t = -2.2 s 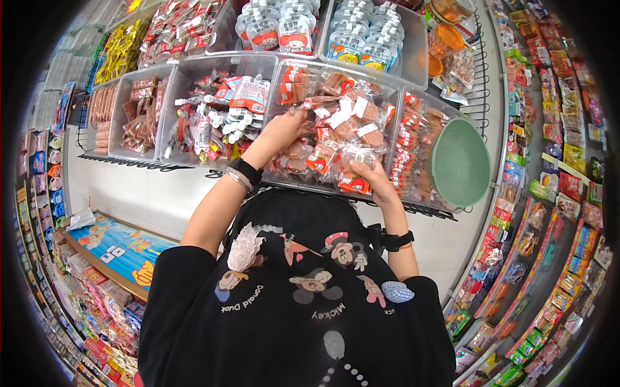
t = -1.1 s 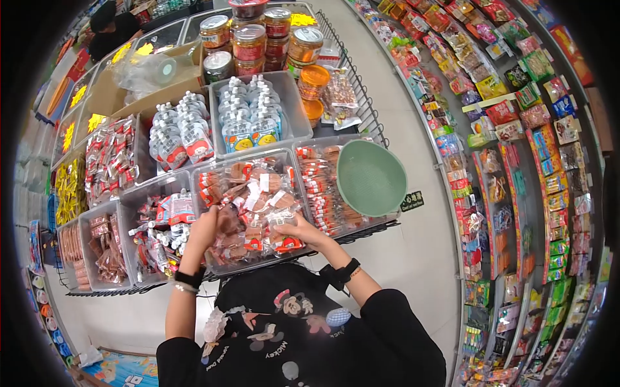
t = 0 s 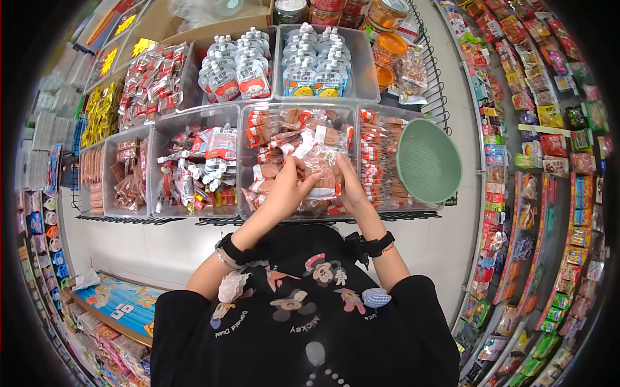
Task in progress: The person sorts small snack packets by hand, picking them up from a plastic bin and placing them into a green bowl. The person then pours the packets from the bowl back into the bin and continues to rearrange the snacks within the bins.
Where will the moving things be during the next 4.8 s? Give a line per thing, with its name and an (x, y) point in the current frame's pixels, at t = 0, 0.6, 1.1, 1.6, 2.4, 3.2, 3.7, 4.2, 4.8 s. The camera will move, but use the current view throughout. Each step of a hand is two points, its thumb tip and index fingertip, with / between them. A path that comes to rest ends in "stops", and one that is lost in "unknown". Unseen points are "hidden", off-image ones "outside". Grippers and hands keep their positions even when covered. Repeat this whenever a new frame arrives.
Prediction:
clear and red snack packet: (310, 171) (315, 173) (298, 169) (298, 159) (321, 160) hidden hidden hidden hidden
left hand: (318, 176)/(303, 169) (322, 186)/(311, 181) (283, 147)/(297, 144) (291, 143)/(304, 145) (327, 157)/(304, 147) (337, 181)/(298, 151) (330, 161)/(311, 155) (332, 166)/(307, 150) (304, 167)/(297, 155)
right hand: (342, 154)/(327, 151) (342, 159)/(325, 159) (346, 158)/(328, 158) (342, 161)/(327, 160) (344, 145)/(324, 145) (331, 169)/(331, 153) (345, 155)/(322, 158) (340, 153)/(325, 153) (334, 174)/(325, 164)

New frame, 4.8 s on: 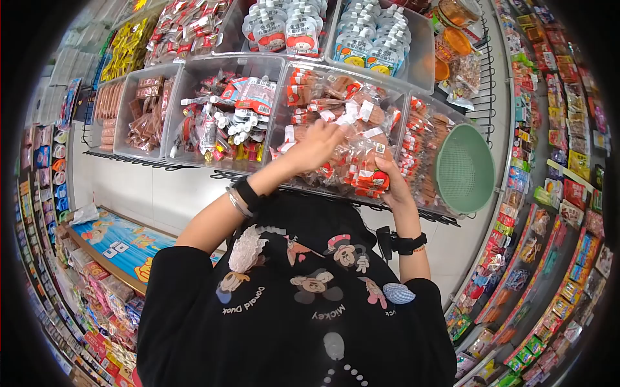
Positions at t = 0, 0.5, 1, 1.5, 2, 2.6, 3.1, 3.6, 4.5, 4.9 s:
stack of red-trimmed snack packets: (371, 167) (369, 171) (369, 172) (361, 165) (362, 159) (359, 165) (366, 162) (364, 162) (363, 155) (364, 151)
clear and red snack packet: hidden (307, 119) (308, 117) (359, 136) (363, 152) (359, 161) hidden hidden hidden hidden
clear and red snack packet: hidden hidden hidden hidden hidden hidden (307, 144) (315, 117) (355, 134) (362, 144)
left hand: (347, 142)/(340, 126) (306, 141)/(310, 128) (299, 123)/(300, 113) (354, 148)/(347, 135) (355, 161)/(340, 134) (361, 158)/(354, 134) (306, 154)/(317, 128) (319, 128)/(309, 114) (361, 136)/(343, 122) (367, 134)/(351, 129)
right hand: (379, 158)/(369, 143) (379, 163)/(373, 152) (379, 161)/(373, 153) (380, 143)/(362, 139) (384, 137)/(358, 135) (369, 151)/(355, 145) (380, 155)/(361, 147) (383, 153)/(362, 147) (378, 140)/(353, 137) (385, 139)/(364, 132)

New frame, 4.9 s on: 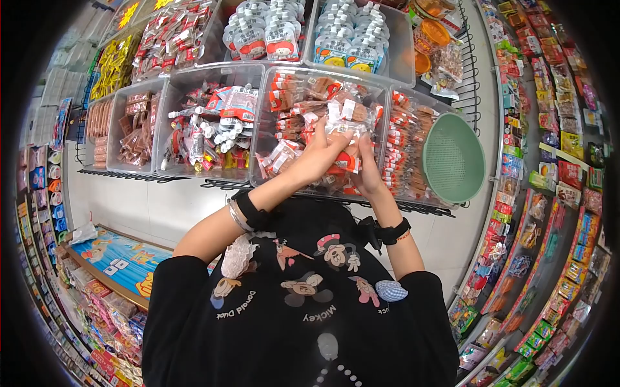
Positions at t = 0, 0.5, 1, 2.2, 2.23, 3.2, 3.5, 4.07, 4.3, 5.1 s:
stack of red-trimmed snack packets: (347, 148) (347, 148) (351, 147) (359, 158) (358, 157) (355, 156) stops
clear and red snack packet: hidden hidden hidden (319, 148) (319, 147) (354, 150) (358, 153) (355, 152) (354, 152) hidden
clear and red snack packet: hidden hidden hidden hidden hidden hidden (294, 161) (293, 159) (292, 150) (345, 152)
left hand: (346, 131)/(333, 128) (346, 139)/(313, 117) (353, 134)/(327, 121) (318, 159)/(307, 138) (316, 157)/(306, 137) (355, 151)/(338, 121) (302, 132)/(289, 114) (287, 167)/(282, 147) (293, 154)/(287, 146) (344, 180)/(370, 162)
right hand: (367, 134)/(346, 130) (375, 132)/(340, 130) (369, 131)/(347, 128) (384, 141)/(359, 136) (384, 141)/(358, 137) (373, 141)/(346, 140) (371, 148)/(352, 143) (373, 145)/(349, 142) (374, 143)/(346, 140) (374, 143)/(343, 138)

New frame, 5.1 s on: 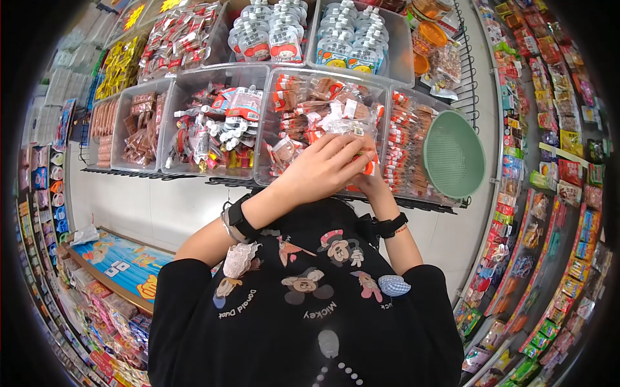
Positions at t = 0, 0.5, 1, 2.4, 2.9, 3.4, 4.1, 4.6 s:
clear and red snack packet: (349, 142) (352, 146) (363, 150) hidden hidden hidden hidden hidden
small bunch of white-labelled snack packets: (284, 153) (284, 153) (284, 153) (294, 153) (334, 96) (448, 153) (441, 163) (441, 163)
left hand: (348, 172)/(373, 152) (350, 168)/(367, 141) (264, 155)/(277, 146) (282, 179)/(293, 156) (331, 116)/(334, 97) (450, 131)/(459, 90) (295, 160)/(300, 153) (281, 147)/(284, 142)
right hand: (376, 138)/(345, 134) (370, 135)/(343, 132) (371, 153)/(355, 145) (374, 157)/(358, 150) (379, 154)/(359, 144) (367, 167)/(361, 148) (365, 155)/(350, 146) (372, 161)/(356, 150)

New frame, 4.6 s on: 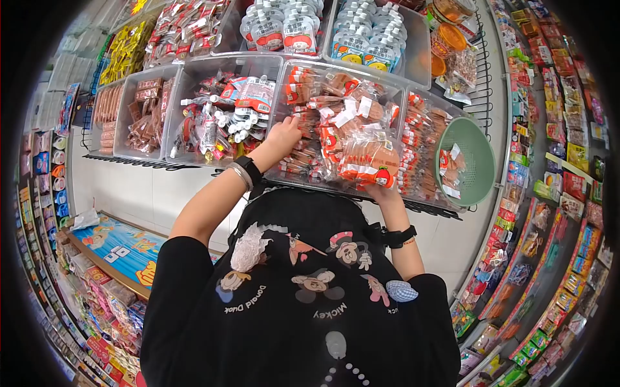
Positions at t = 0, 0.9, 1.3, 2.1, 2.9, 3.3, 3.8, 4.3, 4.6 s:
left hand: (292, 141)/(294, 136) (298, 148)/(299, 146) (300, 141)/(303, 139) (303, 142)/(307, 139) (306, 146)/(316, 139) (310, 154)/(317, 147) (310, 152)/(312, 150) stops
right hand: (384, 163)/(369, 151) (362, 177)/(369, 157) (360, 179)/(372, 155) (364, 188)/(382, 158) (357, 183)/(373, 157) (379, 168)/(369, 156) (385, 160)/(368, 154) stops

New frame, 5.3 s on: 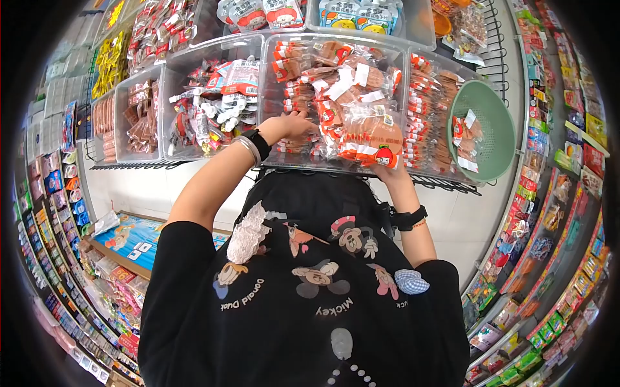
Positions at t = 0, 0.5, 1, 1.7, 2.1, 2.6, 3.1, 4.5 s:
stack of red-trimmed snack packets: (372, 136) (372, 137) (372, 138) (371, 137) (371, 135) (372, 136) (371, 134) (286, 125)
left hand: (300, 140)/(318, 132) (302, 138)/(312, 135) (282, 151)/(313, 128) (299, 146)/(313, 127) (295, 122)/(307, 110) (284, 126)/(293, 110) (279, 139)/(284, 134) (273, 147)/(265, 123)
right hand: (389, 135)/(368, 127) (388, 135)/(370, 125) (386, 138)/(371, 126) (388, 138)/(371, 123) (369, 152)/(371, 132) (364, 159)/(375, 128) (366, 155)/(374, 130) (278, 115)/(283, 88)

